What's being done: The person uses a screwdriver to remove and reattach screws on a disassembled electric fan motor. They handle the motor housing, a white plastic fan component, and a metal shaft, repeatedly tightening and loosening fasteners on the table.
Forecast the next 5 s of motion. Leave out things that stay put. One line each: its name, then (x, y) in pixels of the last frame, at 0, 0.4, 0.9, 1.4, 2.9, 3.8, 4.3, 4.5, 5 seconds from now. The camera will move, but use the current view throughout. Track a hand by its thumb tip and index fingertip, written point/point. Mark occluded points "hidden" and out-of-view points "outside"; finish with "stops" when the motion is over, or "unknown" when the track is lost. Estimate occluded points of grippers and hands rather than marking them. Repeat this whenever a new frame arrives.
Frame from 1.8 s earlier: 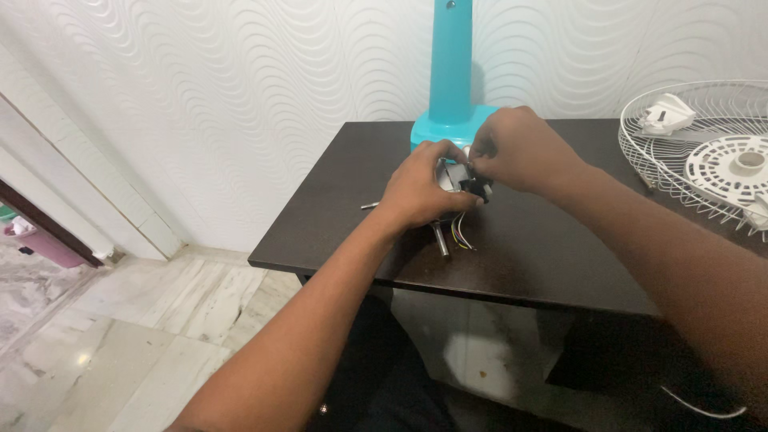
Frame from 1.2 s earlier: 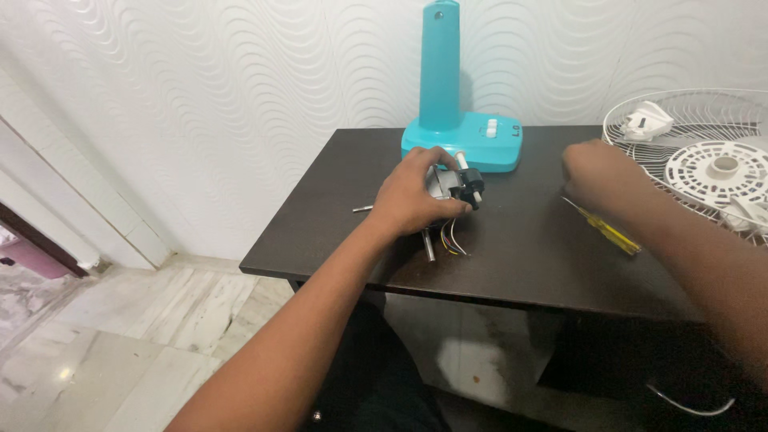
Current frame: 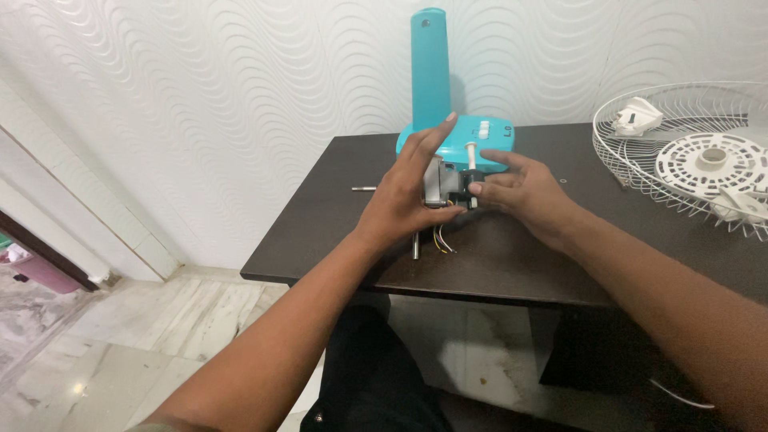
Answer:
grey metal fan motor with black gearbox: (439, 184) (449, 175) (446, 167) (417, 171) (440, 185) (442, 190) (439, 187) (438, 186) (435, 181)
yellow-handled screwdriver: hidden hidden hidden (567, 201) (493, 200) (491, 208) (488, 209) (477, 204) (479, 204)
left hand: (459, 214)/(451, 117) (465, 211)/(475, 111) (454, 207)/(437, 138) (418, 206)/(414, 136) (433, 209)/(447, 149) (434, 213)/(444, 156) (429, 203)/(448, 161) (428, 199)/(442, 165) (427, 195)/(444, 169)
right hand: (477, 188)/(479, 157) (487, 185)/(493, 131) (486, 197)/(499, 124) (570, 201)/(582, 202) (496, 206)/(485, 197) (485, 214)/(493, 201) (481, 218)/(491, 203) (478, 208)/(501, 213) (487, 213)/(510, 219)

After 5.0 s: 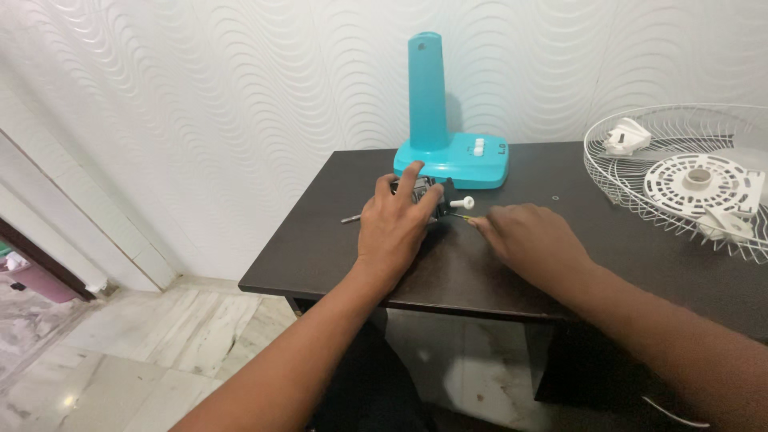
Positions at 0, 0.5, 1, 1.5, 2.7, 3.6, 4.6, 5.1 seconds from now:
right hand: (478, 228)/(501, 234) (472, 218)/(495, 216) (476, 221)/(491, 206) (477, 226)/(491, 205) (469, 224)/(485, 206) (475, 222)/(490, 203) (472, 215)/(498, 212) (474, 225)/(490, 205)

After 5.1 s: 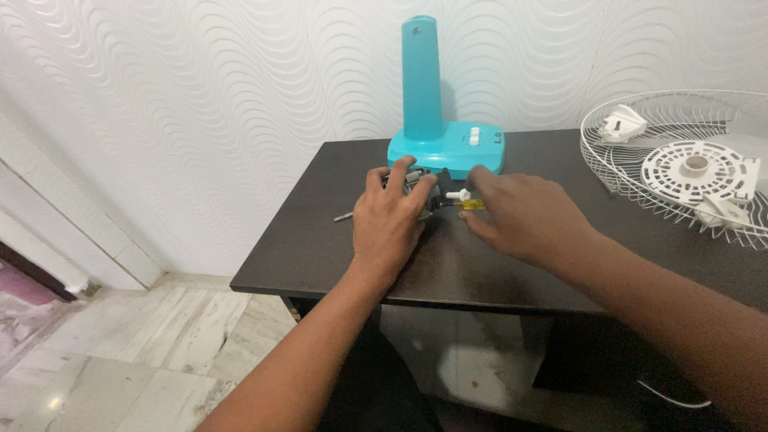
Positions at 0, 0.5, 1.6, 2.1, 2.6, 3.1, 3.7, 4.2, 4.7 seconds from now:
yellow-handled screwdriver: (473, 205) (473, 203) (472, 206) (468, 205) (473, 206) (463, 206) (453, 205) stops
left hand: (416, 206)/(430, 176) (415, 212)/(431, 177) (414, 211)/(429, 177) (414, 210)/(430, 176) (416, 209)/(430, 175) (413, 206)/(429, 176) (417, 211)/(438, 162) (416, 214)/(431, 177) (414, 208)/(431, 180)
right hand: (470, 216)/(487, 196) (473, 216)/(489, 195) (475, 214)/(491, 195) (467, 212)/(495, 204) (468, 216)/(483, 194) (463, 210)/(491, 216) (454, 200)/(479, 211) (458, 213)/(483, 222) (457, 217)/(476, 217)

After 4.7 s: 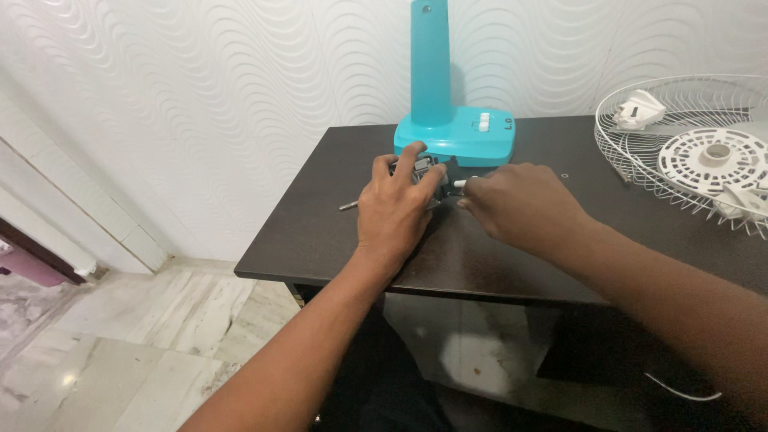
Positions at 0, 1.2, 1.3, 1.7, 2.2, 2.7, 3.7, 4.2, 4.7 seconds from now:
yellow-handled screwdriver: (458, 197) (467, 193) (478, 196) (466, 191) stops
right hand: (467, 206)/(486, 206) (476, 203)/(498, 190) (482, 206)/(492, 188) (473, 197)/(506, 204) (473, 199)/(506, 203) (474, 202)/(495, 186) (468, 193)/(497, 200) (472, 201)/(499, 202) (470, 202)/(492, 195)

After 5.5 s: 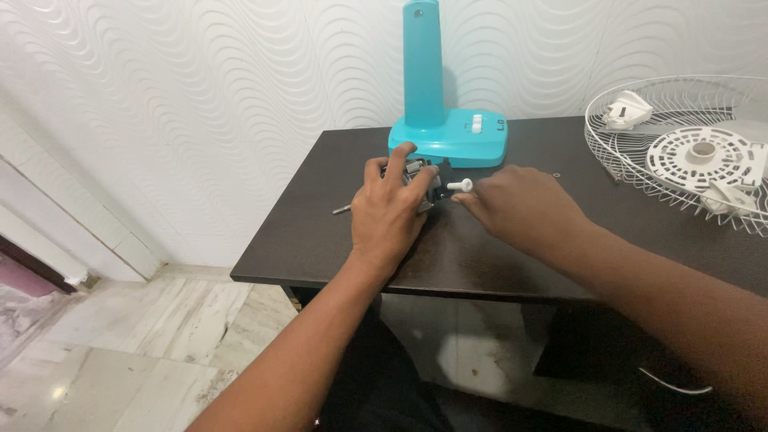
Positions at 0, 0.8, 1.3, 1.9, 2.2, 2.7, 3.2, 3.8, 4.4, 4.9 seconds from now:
grey metal fan motor with black gearbox: (421, 181) (422, 181) (421, 182) (421, 182) (421, 183) (412, 176) (414, 177) (429, 186) (444, 202) (454, 197)
yellow-handled screwdriver: (458, 197) (472, 198) (468, 198) (470, 201) (459, 202) (519, 175) (517, 173) (519, 175) (537, 172) (546, 187)
left hand: (417, 205)/(432, 170) (417, 208)/(432, 170) (419, 208)/(433, 171) (417, 208)/(433, 173) (419, 210)/(433, 171) (435, 198)/(418, 152) (444, 196)/(410, 145) (447, 194)/(439, 163) (452, 224)/(473, 193) (439, 214)/(483, 189)
right hand: (463, 205)/(497, 213) (474, 210)/(482, 188) (466, 208)/(486, 194) (467, 214)/(479, 195) (462, 208)/(486, 205) (522, 177)/(544, 210) (527, 171)/(544, 212) (516, 191)/(531, 183) (515, 197)/(514, 183) (519, 192)/(500, 175)

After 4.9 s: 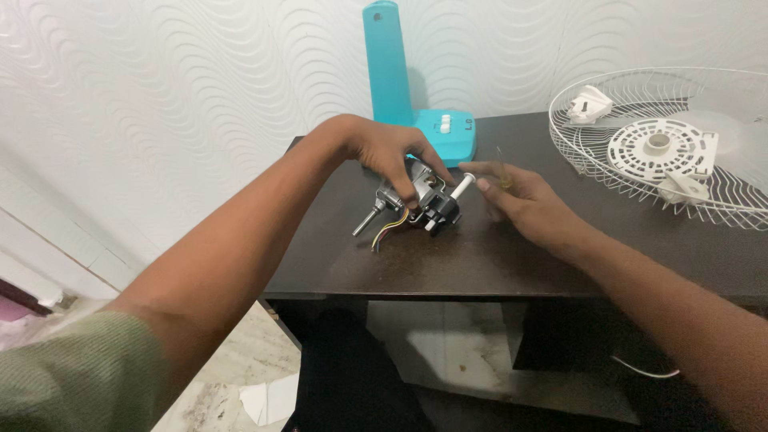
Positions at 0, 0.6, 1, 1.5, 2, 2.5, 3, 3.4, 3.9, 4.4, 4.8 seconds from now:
yellow-handled screwdriver: (504, 178) (506, 178) (497, 178) (498, 175) (505, 172) (506, 169) (495, 176) (473, 162) (470, 164) (463, 175) (477, 179)
left hand: (404, 209)/(447, 183) (392, 198)/(444, 172) (432, 215)/(437, 150) (426, 220)/(431, 149) (424, 218)/(428, 149) (423, 217)/(427, 148) (423, 217)/(428, 148) (422, 217)/(429, 151) (416, 219)/(428, 152) (417, 221)/(431, 153) (421, 224)/(436, 157)
right hand: (479, 183)/(462, 169) (474, 182)/(460, 173) (454, 195)/(447, 183) (455, 192)/(448, 182) (461, 187)/(454, 178) (462, 182)/(456, 176) (452, 190)/(446, 185) (464, 169)/(469, 165) (485, 168)/(473, 159) (475, 175)/(468, 170) (476, 185)/(479, 175)

